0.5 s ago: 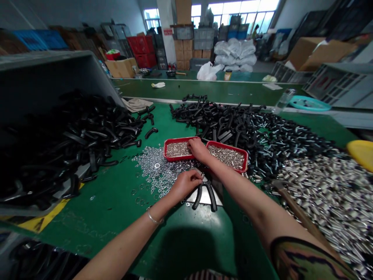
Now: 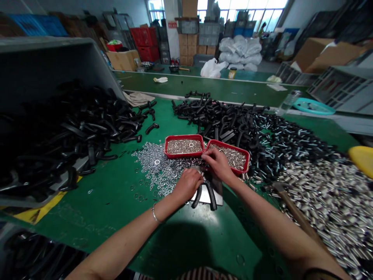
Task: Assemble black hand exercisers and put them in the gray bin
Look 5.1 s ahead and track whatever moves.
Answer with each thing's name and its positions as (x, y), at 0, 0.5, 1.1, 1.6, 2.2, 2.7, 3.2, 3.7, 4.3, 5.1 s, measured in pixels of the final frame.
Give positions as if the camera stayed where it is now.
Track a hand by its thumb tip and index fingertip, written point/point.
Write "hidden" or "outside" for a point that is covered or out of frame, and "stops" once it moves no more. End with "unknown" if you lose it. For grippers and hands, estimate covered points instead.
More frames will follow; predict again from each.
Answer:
wooden-handled hammer: (298, 215) (298, 215) (298, 215) (322, 235) (266, 206) (224, 193) (245, 205) (250, 206) (244, 180) (232, 196)
left hand: (204, 180)/(202, 181) (202, 184)/(204, 182) (181, 147)/(182, 150) (179, 147)/(177, 151) (180, 145)/(181, 145) (186, 165)/(188, 166) (203, 168)/(204, 170) (206, 169)/(205, 171) (205, 181)/(203, 177) (203, 191)/(197, 187)
right hand: (203, 155)/(203, 156) (206, 182)/(205, 183) (205, 184)/(204, 186) (288, 207)/(285, 198) (261, 203)/(258, 202) (223, 192)/(224, 197) (238, 190)/(234, 195) (239, 193)/(233, 197) (231, 178)/(227, 179) (225, 193)/(225, 199)

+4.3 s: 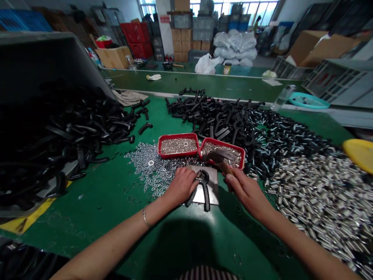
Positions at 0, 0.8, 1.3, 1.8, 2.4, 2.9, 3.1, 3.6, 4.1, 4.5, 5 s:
wooden-handled hammer: (238, 181) (228, 196) (265, 208) (265, 210) (279, 220) stops
assembled black hand exerciser: (200, 188) (200, 192) (128, 201) (105, 213) stops
steel coil spring: hidden hidden hidden hidden hidden (273, 182) (249, 198) (213, 202) (207, 205) (206, 194) (204, 207)
left hand: (200, 182)/(198, 178) (198, 192)/(193, 188) (123, 202)/(123, 199) (78, 212)/(83, 209) (148, 180)/(146, 182) (189, 189)/(185, 188) (211, 197)/(208, 196) (205, 199)/(204, 195) (203, 207)/(205, 204) (183, 201)/(190, 195) (76, 178)/(79, 175)
right hand: (226, 178)/(222, 179) (220, 193)/(221, 199) (261, 211)/(255, 199) (267, 207)/(263, 201) (270, 183)/(264, 181) (268, 184)/(271, 185) (249, 202)/(251, 201) (219, 204)/(217, 201) (210, 203)/(211, 205) (209, 195)/(209, 190) (202, 210)/(203, 202)

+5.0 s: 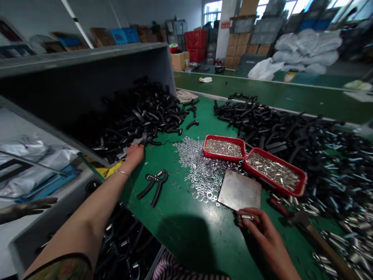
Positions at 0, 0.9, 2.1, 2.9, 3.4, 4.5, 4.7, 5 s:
steel coil spring: (247, 217) (265, 219) (234, 191) (232, 190) (242, 188) (235, 186) stops
short black plastic handle: (142, 142) (234, 205) (231, 216) (237, 211) (244, 208) (240, 212) (242, 210) (245, 212)
left hand: (140, 151)/(141, 150) (246, 191)/(239, 189) (246, 201)/(242, 206) (245, 194)/(243, 197) (259, 198)/(252, 199) (248, 191)/(246, 196) (251, 192)/(249, 196) (249, 194)/(244, 197)
right hand: (246, 219)/(245, 212) (272, 221)/(271, 218) (289, 259)/(287, 260) (249, 209)/(248, 207) (255, 219)/(252, 206) (261, 218)/(258, 210) (257, 213)/(256, 210) (255, 204)/(249, 217)

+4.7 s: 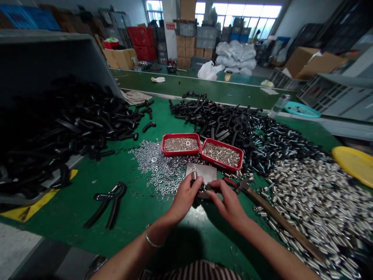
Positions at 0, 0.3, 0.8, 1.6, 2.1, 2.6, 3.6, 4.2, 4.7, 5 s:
wooden-handled hammer: (277, 217) (277, 217) (277, 217) (277, 217) (279, 220) (280, 212) (240, 200) (231, 189) (240, 207) (240, 207)
steel coil spring: (194, 175) (195, 176) (197, 184) (202, 174) (205, 174) (205, 174) (205, 174) (204, 175) (212, 177) (211, 174)
short black plastic handle: (199, 195) (202, 196) (200, 196) (201, 189) (199, 177) (199, 177) (198, 178) (197, 178) (202, 181) (203, 181)
left hand: (202, 177)/(203, 181) (201, 179)/(199, 183) (201, 185)/(199, 189) (205, 177)/(204, 179) (215, 151)/(215, 153) (216, 150)/(218, 152) (203, 170)/(200, 172) (200, 186)/(201, 161) (205, 189)/(200, 173) (199, 173)/(198, 160)
right hand: (208, 193)/(208, 191) (205, 186)/(204, 199) (204, 190)/(197, 203) (202, 201)/(208, 201) (252, 203)/(249, 208) (263, 199)/(262, 195) (231, 190)/(229, 190) (221, 181)/(220, 184) (213, 177)/(206, 177) (212, 175)/(208, 174)

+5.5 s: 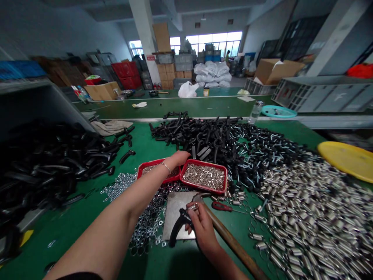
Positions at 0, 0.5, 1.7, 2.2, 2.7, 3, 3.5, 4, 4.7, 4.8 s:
steel coil spring: (193, 208) (193, 204) (189, 209) (187, 210) (186, 211) (185, 212) (190, 202) (188, 207) (185, 214) (184, 216)
short black plastic handle: (179, 226) (178, 225) (180, 225) (179, 227) (187, 221) (185, 231) (190, 240) (188, 237) (184, 247) (184, 250)
hooked black plastic handle: hidden (168, 134) (161, 242) (158, 237) (161, 239) (163, 254) (168, 235) (174, 220) (168, 228) (168, 228)
left hand: (188, 159)/(190, 160) (170, 143)/(171, 138) (155, 223)/(164, 217) (154, 223)/(163, 218) (152, 224)/(164, 215) (161, 234)/(172, 224) (172, 212)/(183, 215) (180, 206)/(184, 208) (171, 226)/(176, 217) (169, 229)/(175, 216)
right hand: (191, 210)/(188, 208) (190, 211)/(188, 209) (182, 220)/(187, 215) (179, 222)/(185, 217) (180, 216)/(185, 209) (181, 221)/(181, 218) (186, 211)/(185, 207) (185, 205)/(186, 207) (175, 223)/(177, 225) (174, 225)/(176, 228)

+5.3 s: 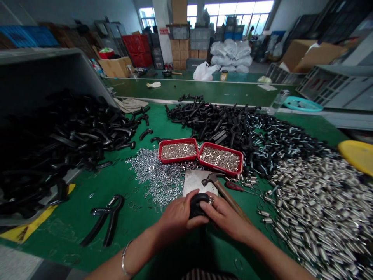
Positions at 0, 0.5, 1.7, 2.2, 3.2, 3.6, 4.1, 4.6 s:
wooden-handled hammer: (234, 205) (234, 205) (234, 205) (234, 205) (234, 205) (287, 209) (271, 204) (244, 190)
steel coil spring: (210, 200) (205, 196) (205, 182) stops
short black plastic handle: (202, 212) (197, 223) (196, 197) (196, 197) (196, 197) (202, 194) (201, 193) (199, 192)
hooked black plastic handle: (194, 205) (194, 200) (191, 185) (191, 185) (193, 182) stops
left hand: (206, 218)/(200, 191) (204, 216)/(198, 195) (210, 154)/(209, 155) (209, 154)/(210, 154) (201, 183)/(200, 186) (199, 194)/(203, 185) (201, 196)/(203, 185) (200, 197)/(194, 173)
right hand: (201, 202)/(200, 206) (202, 201)/(200, 195) (219, 157)/(221, 158) (222, 154)/(221, 155) (210, 177)/(209, 178) (257, 188)/(258, 185) (257, 194)/(253, 186) (229, 191)/(223, 174)

